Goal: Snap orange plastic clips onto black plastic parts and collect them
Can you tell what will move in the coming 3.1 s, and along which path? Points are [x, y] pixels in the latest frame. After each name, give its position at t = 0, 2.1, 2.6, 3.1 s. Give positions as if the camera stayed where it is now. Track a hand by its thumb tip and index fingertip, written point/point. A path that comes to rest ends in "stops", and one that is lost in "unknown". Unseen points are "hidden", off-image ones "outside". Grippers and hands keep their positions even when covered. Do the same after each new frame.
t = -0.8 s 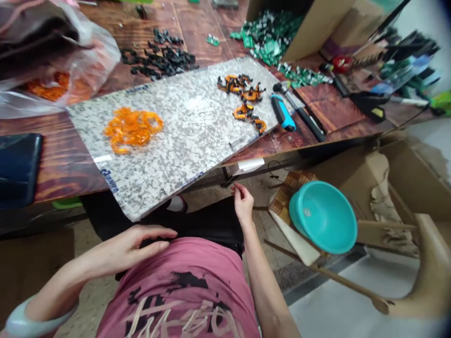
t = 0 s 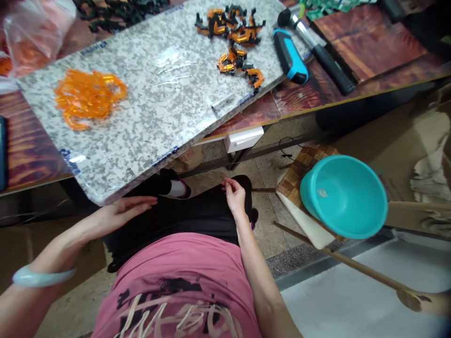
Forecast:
left hand: [153, 207]/[154, 200] [76, 211]/[95, 219] [21, 145]/[70, 158] [36, 121]/[102, 148]
right hand: [227, 182]/[223, 180] [133, 81]/[133, 84] [133, 92]/[127, 93] [209, 59]/[207, 61]

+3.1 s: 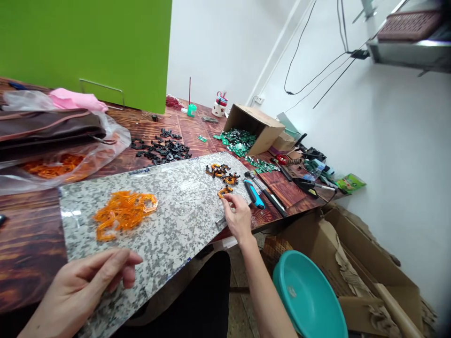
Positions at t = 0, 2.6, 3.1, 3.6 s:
teal plastic basin: [309, 299] [309, 299] [312, 299] [266, 320]
right hand: [224, 200]/[221, 197] [224, 189]/[229, 183] [290, 312]/[293, 310] outside

